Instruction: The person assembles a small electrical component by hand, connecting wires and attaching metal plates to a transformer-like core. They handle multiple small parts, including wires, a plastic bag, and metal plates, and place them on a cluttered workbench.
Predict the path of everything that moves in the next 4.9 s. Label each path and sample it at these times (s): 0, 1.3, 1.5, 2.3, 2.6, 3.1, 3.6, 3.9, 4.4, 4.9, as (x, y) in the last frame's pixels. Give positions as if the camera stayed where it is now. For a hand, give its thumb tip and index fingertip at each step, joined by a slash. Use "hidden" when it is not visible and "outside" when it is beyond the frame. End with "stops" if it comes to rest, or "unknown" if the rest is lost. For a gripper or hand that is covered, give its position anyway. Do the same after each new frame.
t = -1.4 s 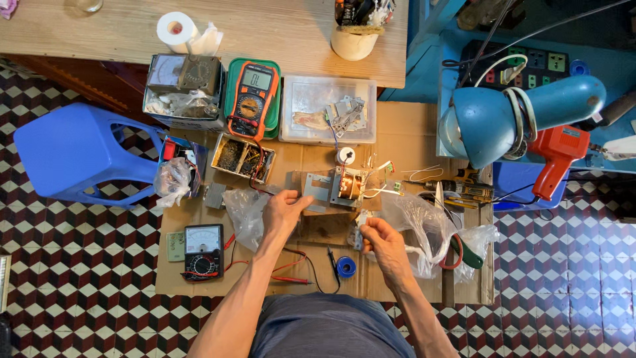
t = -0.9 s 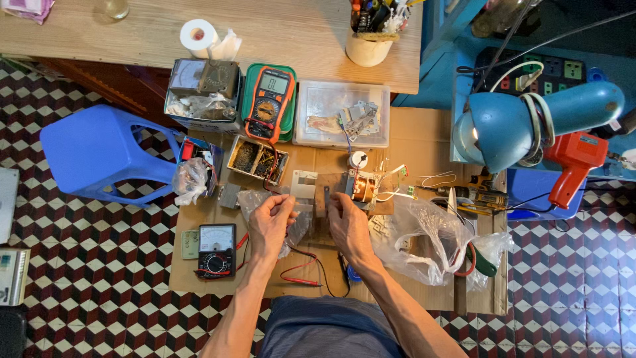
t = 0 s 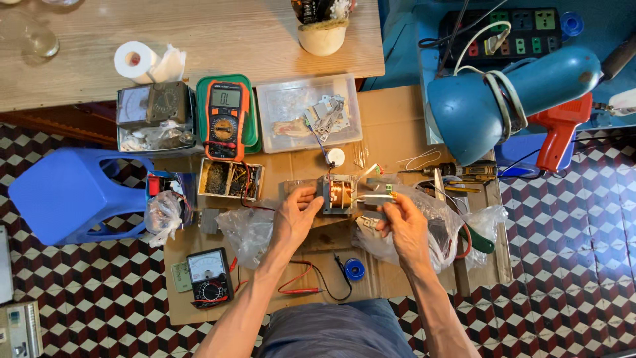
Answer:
short blue and black wire: (318, 138) (318, 138) (318, 138) hidden hidden hidden hidden hidden (339, 118) (336, 115)
left hand: (320, 198)/(311, 188) (327, 196)/(328, 196) (324, 199)/(326, 197) (335, 128)/(327, 109) (331, 127)/(327, 121) (330, 121)/(327, 120) (322, 135)/(317, 128) (325, 126)/(319, 121) (326, 127)/(321, 119) (326, 127)/(321, 125)
right hand: (387, 205)/(382, 197) (368, 196)/(366, 184) (364, 206)/(361, 184) (387, 194)/(395, 181) (384, 196)/(395, 181) (387, 203)/(396, 187) (374, 208)/(382, 188) (382, 206)/(392, 191) (380, 206)/(389, 191) (381, 211)/(391, 192)

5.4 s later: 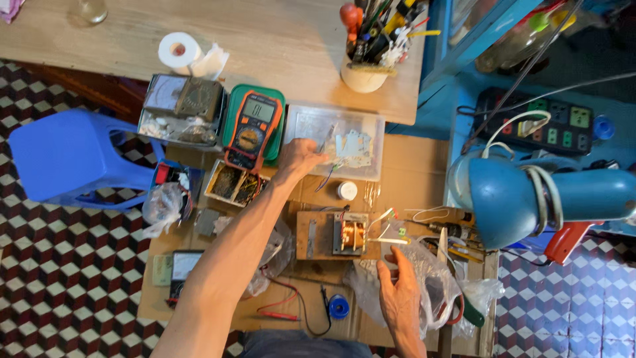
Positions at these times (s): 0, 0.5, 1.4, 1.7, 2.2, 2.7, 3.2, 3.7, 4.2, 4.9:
E-shaped metal plate: hidden hidden hidden hidden (308, 187) (321, 236) (326, 234) (331, 232) (335, 234) hidden
narrow flat metal strip: (312, 237) (294, 232) hidden hidden hidden hidden hidden hidden hidden hidden
left hand: (330, 158)/(317, 156) (301, 231)/(292, 230) (360, 154)/(360, 136) (362, 143)/(357, 136) (294, 183)/(296, 181) (306, 231)/(309, 231) (312, 229)/(313, 229) (323, 239)/(320, 231) (332, 242)/(327, 237) (329, 243)/(326, 225)
right hand: (381, 264)/(395, 248) (377, 262)/(388, 246) (400, 259)/(409, 246) (402, 259)/(410, 246) (390, 261)/(396, 249) (371, 256)/(376, 235) (367, 259)/(375, 234) stops

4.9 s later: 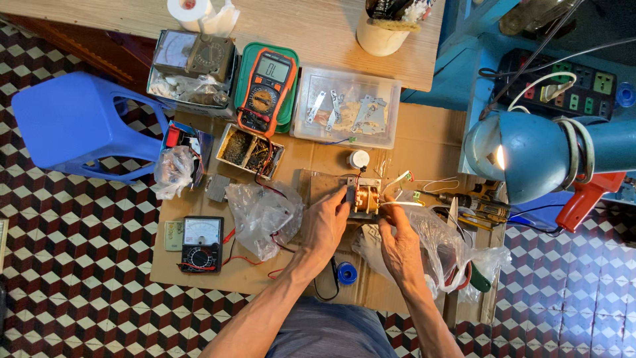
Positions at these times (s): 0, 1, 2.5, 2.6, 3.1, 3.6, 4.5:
E-shaped metal plate: hidden hidden (424, 132) (429, 144) (470, 208) (401, 272) (415, 275)
E-shaped metal plate: hidden hidden hidden hidden (319, 121) (366, 224) (383, 248)
left hand: (346, 204)/(343, 186) (374, 119)/(359, 103) (378, 140)/(397, 104) (374, 138)/(393, 113) (315, 116)/(315, 105) (345, 236)/(352, 225) (382, 272)/(380, 261)
right hand: (382, 219)/(387, 196) (440, 205)/(441, 191) (430, 139)/(424, 137) (435, 150)/(428, 149) (478, 219)/(480, 220) (417, 285)/(418, 251) (413, 283)/(405, 274)

